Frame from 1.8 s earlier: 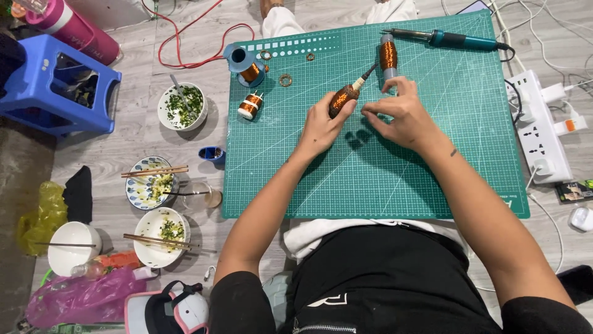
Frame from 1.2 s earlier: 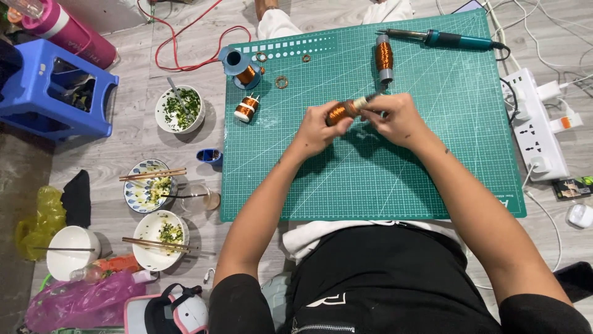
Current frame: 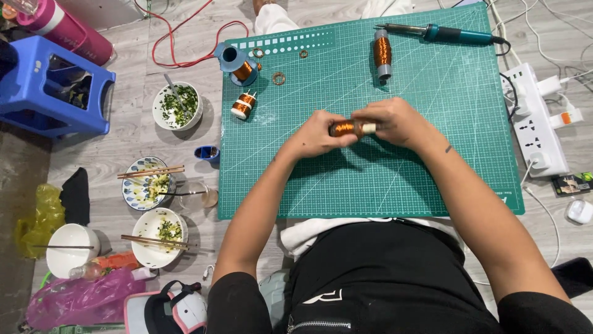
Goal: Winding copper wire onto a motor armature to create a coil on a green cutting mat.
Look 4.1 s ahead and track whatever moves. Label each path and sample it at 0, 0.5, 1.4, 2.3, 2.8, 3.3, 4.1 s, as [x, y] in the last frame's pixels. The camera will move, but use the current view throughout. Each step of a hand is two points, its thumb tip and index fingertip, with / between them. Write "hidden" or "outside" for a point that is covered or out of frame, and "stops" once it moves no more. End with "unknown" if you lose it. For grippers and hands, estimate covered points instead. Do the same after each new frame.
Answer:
copper-wound motor armature: [346, 128] [349, 113] [328, 92] [350, 145] [340, 103] [336, 108] [358, 148]
left hand: [357, 135]/[345, 138] [358, 122]/[345, 115] [339, 97]/[333, 89] [354, 152]/[346, 147] [352, 116]/[345, 108] [348, 114]/[341, 120] [365, 158]/[353, 154]

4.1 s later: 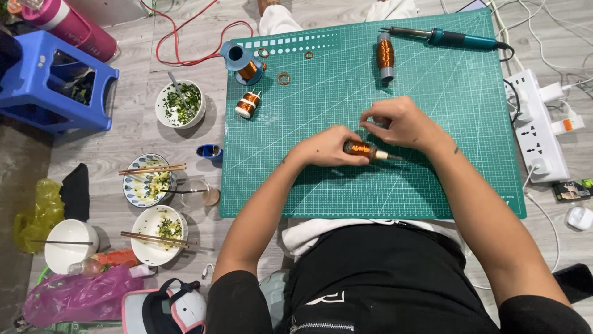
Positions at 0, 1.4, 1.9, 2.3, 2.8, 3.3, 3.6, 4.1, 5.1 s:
copper-wound motor armature: [360, 149] [349, 101] [347, 100] [347, 99] [341, 110] [355, 146] [349, 123] [338, 120] [338, 101]
left hand: [367, 159]/[355, 155] [349, 97]/[355, 105] [349, 101]/[351, 100] [340, 91]/[350, 98] [331, 91]/[352, 112] [356, 125]/[346, 145] [352, 102]/[340, 132] [334, 88]/[342, 127] [342, 91]/[342, 100]
right hand: [365, 122]/[362, 120] [369, 108]/[360, 103] [367, 109]/[364, 107] [369, 107]/[365, 106] [365, 113]/[361, 111] [363, 123]/[364, 119] [358, 126]/[360, 123] [357, 125]/[354, 121] [357, 119]/[353, 116]

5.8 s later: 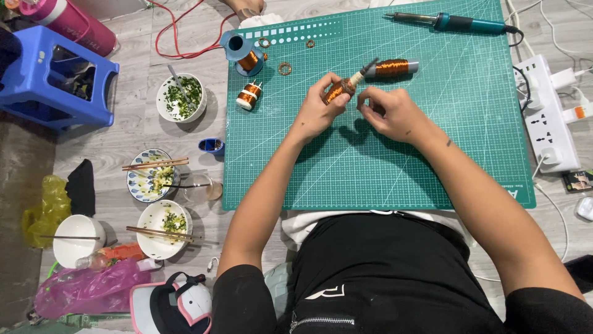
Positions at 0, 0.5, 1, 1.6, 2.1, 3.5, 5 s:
copper-wound motor armature: [339, 91] [335, 80] [336, 83] [333, 84] [347, 87] [352, 99] [360, 134]
left hand: [350, 93]/[345, 91] [344, 81]/[341, 84] [332, 74]/[349, 82] [326, 68]/[343, 78] [349, 82]/[356, 93] [341, 75]/[341, 67] [360, 141]/[361, 111]
right hand: [364, 107]/[358, 100] [368, 103]/[353, 95] [372, 103]/[353, 93] [373, 98]/[368, 107] [362, 101]/[361, 99] [362, 96]/[360, 107] [372, 118]/[357, 128]

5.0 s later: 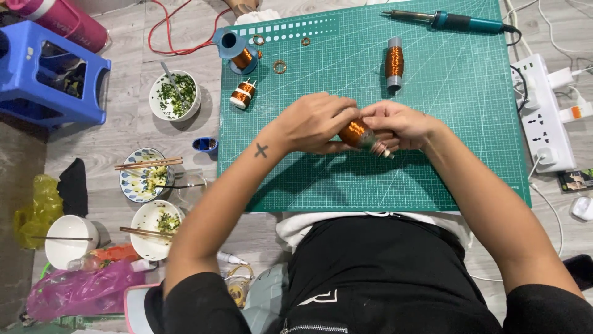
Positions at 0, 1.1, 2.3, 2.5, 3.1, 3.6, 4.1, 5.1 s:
copper-wound motor armature: [356, 135] [340, 97] [358, 152] [340, 128] [346, 153] [334, 137] [337, 102] [336, 92]
left hand: [355, 142]/[357, 112] [339, 110]/[339, 103] [342, 155]/[342, 134] [331, 140]/[325, 119] [326, 147]/[331, 135] [336, 144]/[335, 132] [356, 111]/[350, 100] [359, 93]/[353, 98]
right hand: [368, 118]/[352, 128] [351, 121]/[352, 126] [365, 123]/[359, 124] [358, 147]/[358, 147] [358, 131]/[360, 135] [355, 117]/[350, 127] [361, 107]/[356, 119] [373, 96]/[372, 98]

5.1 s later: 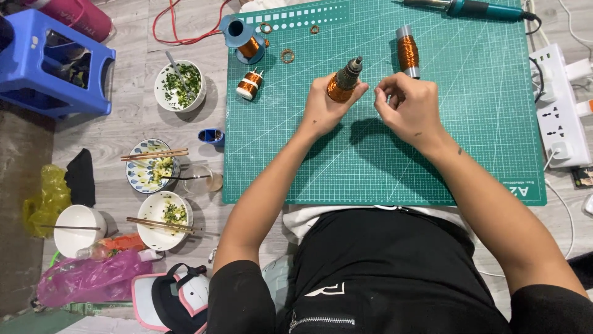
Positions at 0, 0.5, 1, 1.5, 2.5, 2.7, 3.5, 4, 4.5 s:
copper-wound motor armature: [342, 84] [349, 89] [346, 92] [334, 81] [336, 80] [334, 79] [333, 76] [349, 102] [357, 108]
left hand: [366, 86]/[360, 91] [373, 91]/[369, 94] [372, 89]/[369, 92] [363, 81]/[359, 84] [362, 91]/[357, 91] [360, 91]/[356, 89] [344, 96]/[342, 88] [336, 117]/[340, 98] [343, 116]/[345, 93]
right hand: [380, 88]/[379, 90] [379, 86]/[375, 87] [378, 87]/[373, 84] [375, 90]/[371, 75] [365, 96]/[364, 71] [364, 99]/[362, 70] [367, 102]/[360, 102] [365, 104]/[359, 108] [362, 106]/[360, 108]

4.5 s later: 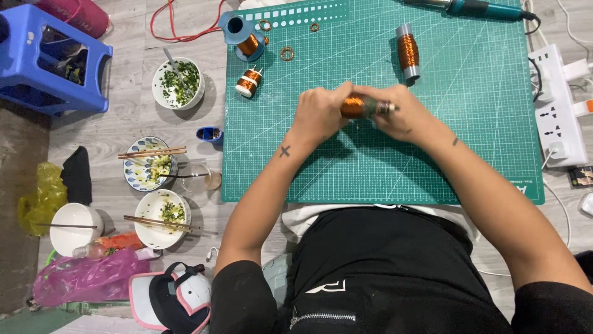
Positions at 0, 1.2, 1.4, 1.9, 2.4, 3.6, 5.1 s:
copper-wound motor armature: [358, 107] [358, 100] [351, 90] [346, 82] [347, 84] [370, 115] [367, 112]
left hand: [344, 115]/[346, 91] [365, 110]/[364, 93] [366, 101]/[359, 93] [365, 96]/[357, 86] [354, 95]/[348, 86] [359, 98]/[357, 102] [362, 101]/[349, 102]
right hand: [363, 104]/[361, 106] [379, 92]/[373, 94] [375, 98]/[376, 100] [378, 94]/[366, 87] [374, 102]/[366, 98] [376, 102]/[369, 100] [376, 85]/[371, 85]

